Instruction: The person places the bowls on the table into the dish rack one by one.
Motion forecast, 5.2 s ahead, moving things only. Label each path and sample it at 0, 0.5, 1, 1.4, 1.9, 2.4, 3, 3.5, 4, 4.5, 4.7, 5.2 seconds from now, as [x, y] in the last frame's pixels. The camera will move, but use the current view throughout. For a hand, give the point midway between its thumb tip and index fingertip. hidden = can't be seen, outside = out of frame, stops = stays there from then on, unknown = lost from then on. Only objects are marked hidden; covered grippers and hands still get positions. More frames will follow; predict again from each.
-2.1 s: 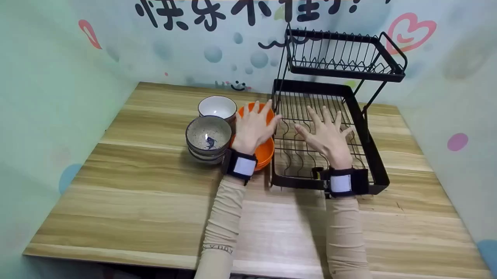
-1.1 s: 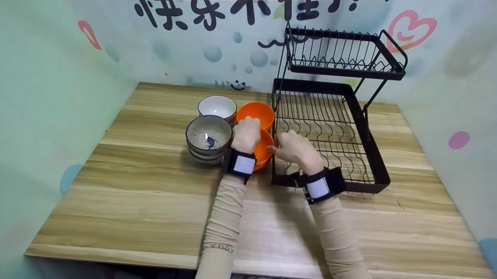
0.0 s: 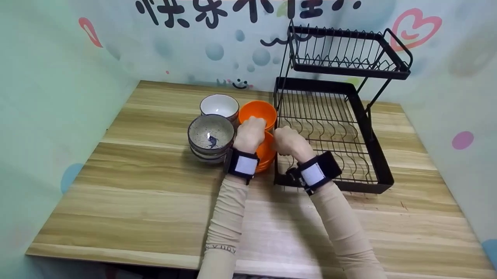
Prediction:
orange bowl: [262, 146] [264, 138] [287, 123] [290, 121] [295, 122] [306, 119] [310, 120] [306, 115] [300, 114] [295, 117] stops
left hand: [260, 125] [258, 116] [265, 106] [268, 109] [273, 109] [275, 128] [277, 135] stops
right hand: [275, 140] [281, 129] [307, 117] [309, 112] [304, 105] [313, 100] [314, 101] [305, 95] [299, 95] [292, 100] stops

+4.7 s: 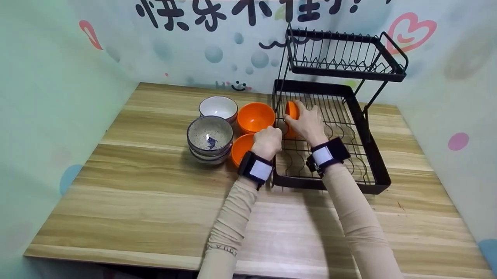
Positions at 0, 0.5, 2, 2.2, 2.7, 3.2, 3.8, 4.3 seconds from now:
orange bowl: [245, 149] [245, 149] [245, 149] [245, 149] [245, 149] [249, 151] [253, 146] [283, 119]
left hand: [277, 138] [277, 138] [273, 134] [270, 140] [271, 141] [275, 142] [277, 135] [287, 124]
right hand: [289, 102] [291, 103] [298, 106] [300, 109] [301, 115] [301, 115] [300, 113] [307, 108]

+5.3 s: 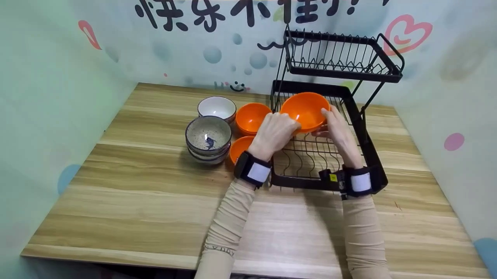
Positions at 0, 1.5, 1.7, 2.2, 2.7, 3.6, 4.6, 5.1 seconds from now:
orange bowl: [305, 112] [329, 109] [330, 109] [324, 108] [316, 111] [308, 116] [305, 120] [305, 120]
left hand: [294, 123] [275, 135] [271, 133] stops
right hand: [321, 100] [343, 93] [340, 91] [330, 89] [320, 92] [309, 98] [306, 101] [305, 102]

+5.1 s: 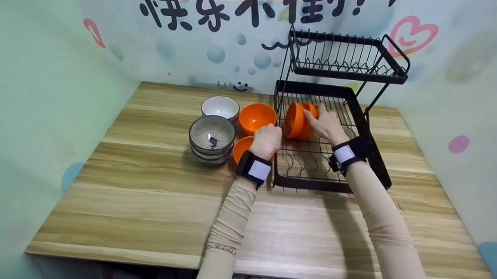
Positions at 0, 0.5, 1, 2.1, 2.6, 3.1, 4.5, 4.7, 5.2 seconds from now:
orange bowl: [245, 150] [245, 150] [245, 150] [245, 150] [245, 150] [247, 152] [287, 117] [300, 115] [314, 119]
left hand: [275, 132] [275, 133] [275, 133] [275, 140] [272, 139] [272, 139] [292, 127] [295, 128] [305, 130]
right hand: [309, 102] [309, 103] [309, 106] [307, 119] [308, 121] [306, 123] [322, 107] [326, 104] [326, 104]

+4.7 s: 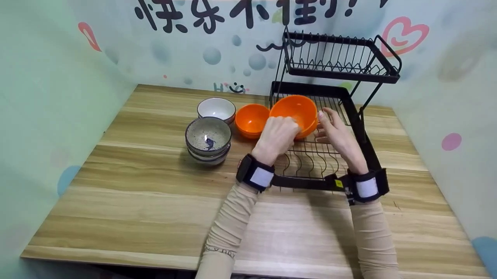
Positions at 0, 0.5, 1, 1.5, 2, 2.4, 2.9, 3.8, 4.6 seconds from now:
orange bowl: [294, 115] [308, 118] [316, 117] [321, 116] [329, 116] [333, 118] [337, 120] [326, 119] [316, 122]
left hand: [290, 127] [299, 130] [302, 126] [281, 131] [273, 136] stops
right hand: [320, 104] [321, 103] [324, 101] [333, 100] [341, 99] [344, 100] [345, 100] [328, 99] [316, 101]

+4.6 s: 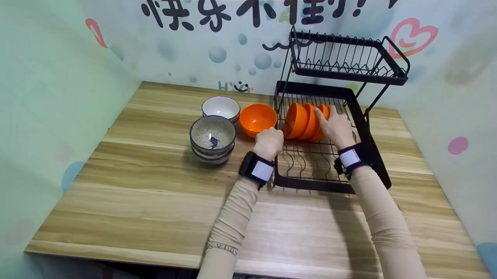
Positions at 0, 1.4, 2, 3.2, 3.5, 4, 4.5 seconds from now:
left hand: [277, 136] [277, 135] [276, 136] [267, 122] [263, 127] stops
right hand: [321, 101] [322, 102] [323, 105] [324, 114] [324, 119] [319, 122] [316, 123]

